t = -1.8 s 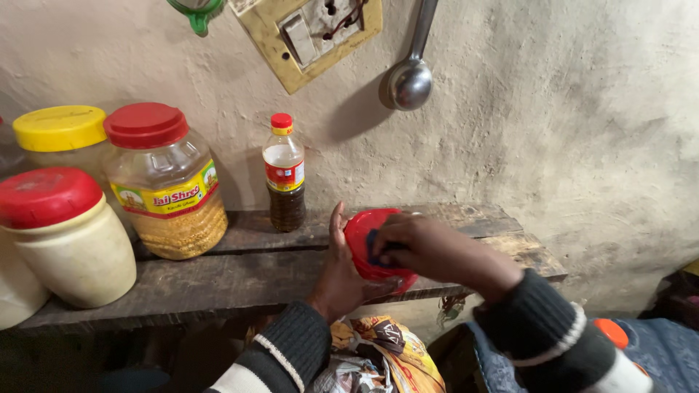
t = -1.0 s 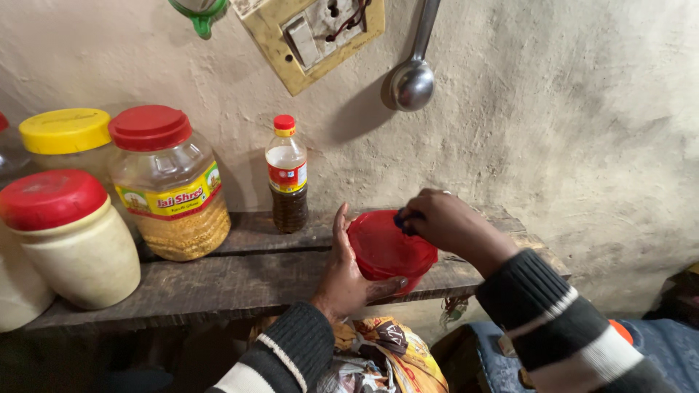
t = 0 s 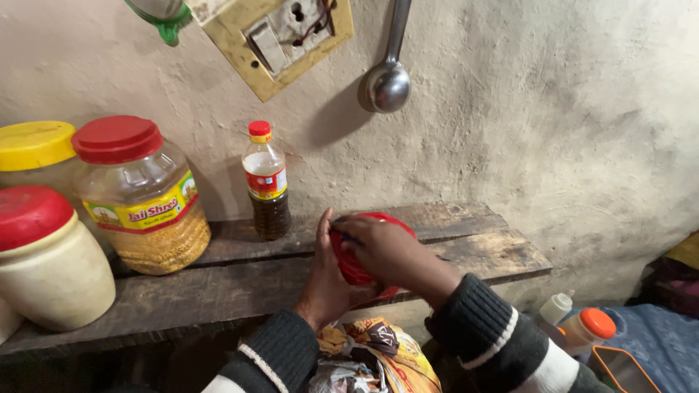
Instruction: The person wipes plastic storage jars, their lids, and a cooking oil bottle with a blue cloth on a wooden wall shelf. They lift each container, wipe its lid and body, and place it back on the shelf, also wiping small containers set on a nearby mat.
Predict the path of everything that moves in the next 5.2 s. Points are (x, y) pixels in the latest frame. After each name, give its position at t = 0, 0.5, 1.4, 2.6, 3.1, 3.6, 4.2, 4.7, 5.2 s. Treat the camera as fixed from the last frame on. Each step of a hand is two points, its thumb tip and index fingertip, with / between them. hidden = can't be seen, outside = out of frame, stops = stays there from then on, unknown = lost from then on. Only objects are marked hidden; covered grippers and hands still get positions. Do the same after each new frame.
round red lidded container: (374, 252) (362, 243) (348, 239) (357, 236) (353, 237) (363, 242) (342, 241) (334, 243) (333, 242)
dark blue cloth: (347, 235) (389, 224) (364, 245) (385, 237) (398, 234) (404, 214) (371, 252) (365, 266) (378, 251)
left hand: (383, 289)/(325, 210) (376, 276)/(321, 204) (349, 246)/(326, 228) (361, 248)/(335, 229) (353, 246)/(333, 228) (349, 243)/(339, 225) (338, 233)/(322, 217) (362, 275)/(322, 241) (354, 264)/(323, 234)
right hand: (344, 242)/(334, 223) (393, 230)/(388, 219) (364, 263)/(362, 245) (383, 252)/(385, 243) (400, 244)/(399, 234) (413, 221)/(408, 210) (366, 261)/(370, 248) (363, 279)/(364, 263) (373, 250)/(379, 246)

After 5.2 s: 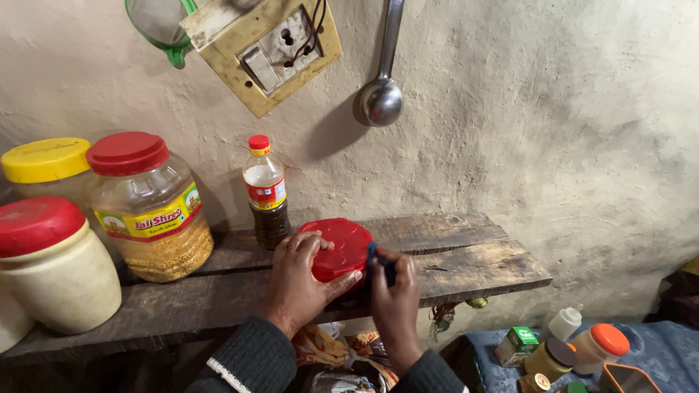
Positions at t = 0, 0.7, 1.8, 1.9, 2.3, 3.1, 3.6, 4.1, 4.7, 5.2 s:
round red lidded container: (334, 253) (333, 256) (334, 258) (335, 259) (343, 265) (341, 270) stops
dark blue cloth: (380, 263) (368, 271) (376, 268) (397, 272) (391, 282) (390, 262) (389, 269) (387, 263) (367, 285) (380, 257)
left hand: (355, 276)/(324, 245) (354, 278)/(326, 246) (335, 285)/(323, 251) (329, 289)/(326, 257) (310, 278)/(335, 259) (350, 261)/(338, 235) (361, 274)/(339, 233) (351, 268)/(340, 237) (355, 268)/(339, 237) (357, 273)/(339, 237)
right hand: (376, 262)/(381, 258) (373, 284)/(371, 273) (385, 287)/(376, 273) (400, 272)/(398, 266) (389, 286)/(393, 275) (399, 258)/(398, 253) (385, 269)/(385, 266) (386, 283)/(386, 272) (367, 307)/(364, 298) (391, 242)/(377, 238)

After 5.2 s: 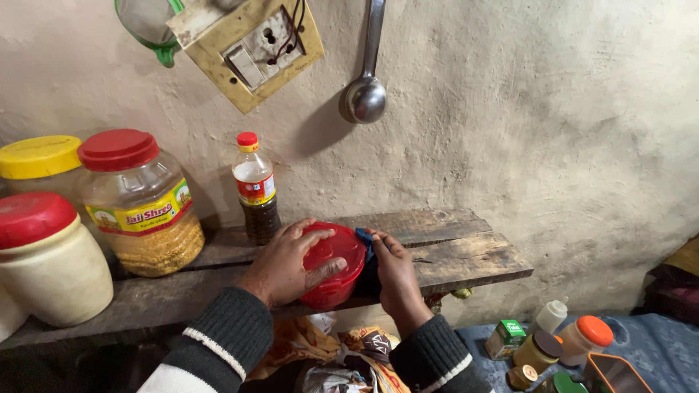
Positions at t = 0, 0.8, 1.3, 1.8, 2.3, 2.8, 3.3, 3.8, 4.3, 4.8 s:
round red lidded container: (329, 263) (319, 248) (353, 249) (340, 259) (346, 277) (370, 299) (387, 307) (473, 311) outside outside
dark blue cloth: (367, 250) (352, 264) (375, 273) (396, 281) (408, 280) (430, 305) outside outside outside outside
left hand: (343, 265)/(326, 231) (332, 256)/(312, 217) (362, 281)/(343, 217) (350, 317)/(343, 230) (329, 275)/(278, 217) (329, 295)/(344, 283) (350, 306)/(365, 297) (432, 319)/(444, 294) (535, 383)/(538, 372) outside
right hand: (377, 235)/(364, 232) (340, 274)/(354, 246) (379, 250)/(354, 236) (417, 254)/(393, 244) (392, 278)/(381, 262) (424, 295)/(403, 287) (438, 351)/(406, 344) (519, 362)/(493, 330) outside outside

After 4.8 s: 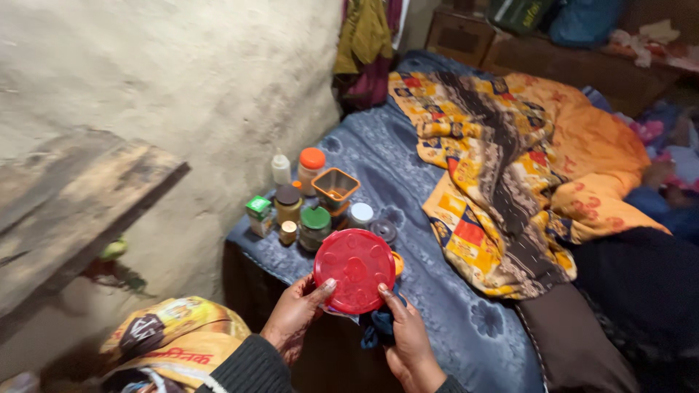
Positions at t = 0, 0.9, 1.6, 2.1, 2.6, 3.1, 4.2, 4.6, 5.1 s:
round red lidded container: (354, 271) (422, 314) (421, 295) (422, 293) (414, 284) (414, 284) hidden hidden hidden
dark blue cloth: (379, 326) (433, 362) (432, 337) (442, 336) (408, 303) (332, 287) (120, 300) outside outside
left hand: (332, 281)/(336, 274) (405, 317)/(406, 317) (411, 306)/(414, 292) (409, 300)/(416, 289) (410, 295)/(414, 287) (352, 304)/(347, 299) outside outside unknown
right hand: (384, 288)/(374, 286) (440, 326)/(434, 330) (436, 304)/(433, 310) (445, 302)/(447, 309) (414, 280)/(409, 272) (326, 275)/(324, 260) (121, 269)/(99, 244) outside outside

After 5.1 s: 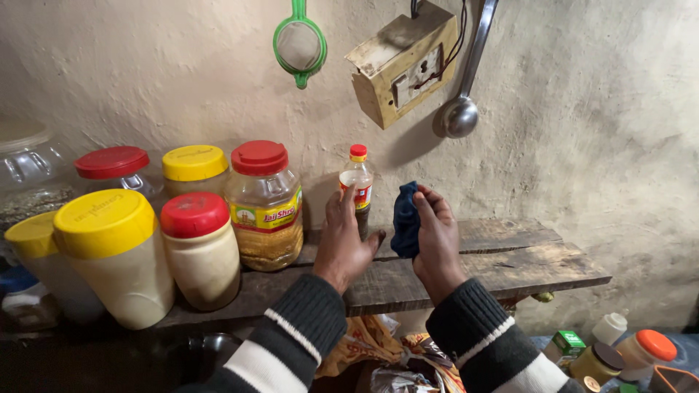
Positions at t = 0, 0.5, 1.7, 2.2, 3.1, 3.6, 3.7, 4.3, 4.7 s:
dark blue cloth: (405, 221) (407, 203) (443, 216) (410, 199) (463, 207) (496, 207) (497, 209) (465, 254) (471, 242)
cooking oil bottle with red cap: (356, 196) (358, 195) (412, 231) (399, 227) (430, 264) (453, 257) (455, 259) (432, 241) (439, 244)
left hand: (381, 236)/(350, 183) (384, 209)/(334, 162) (433, 248)/(410, 208) (420, 245)/(392, 203) (443, 281)/(447, 237) (451, 288)/(441, 253) (443, 281)/(446, 260) (416, 267)/(420, 249) (429, 278)/(431, 250)
right hand: (421, 194)/(419, 188) (420, 172)/(419, 166) (406, 184)/(418, 190) (431, 162)/(401, 169) (436, 207)/(430, 159) (469, 192)/(470, 168) (472, 194)/(467, 174) (434, 248)/(443, 226) (442, 242)/(484, 195)

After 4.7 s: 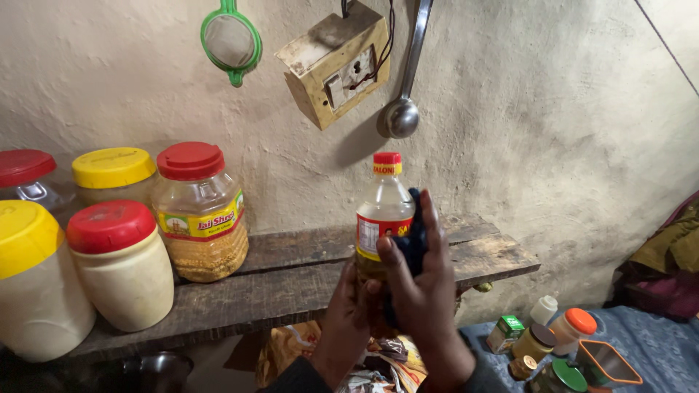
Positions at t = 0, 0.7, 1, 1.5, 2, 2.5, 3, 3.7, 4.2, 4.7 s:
dark blue cloth: (410, 242) (447, 263) (431, 256) (398, 290) (415, 297) (394, 304) (407, 344) (379, 357) (440, 282) (410, 300)
cooking oil bottle with red cap: (382, 245) (408, 251) (403, 242) (391, 242) (400, 242) (364, 267) (358, 274) (356, 273) (379, 299) (388, 293)
left hand: (373, 279)/(377, 251) (353, 263)/(400, 274) (352, 265)/(385, 264) (333, 263)/(369, 265) (346, 257)/(389, 266) (390, 251)/(364, 213) (352, 240)/(349, 212) (380, 269)/(342, 215) (404, 297)/(373, 242) (393, 281)/(380, 249)
right hand: (381, 244)/(421, 195) (426, 225)/(416, 192) (405, 228)/(410, 206) (351, 291)/(377, 258) (381, 289)/(381, 260) (359, 328)/(369, 280) (393, 310)/(358, 307) (398, 296)/(360, 324) (505, 242)/(430, 237) (411, 307)/(426, 266)

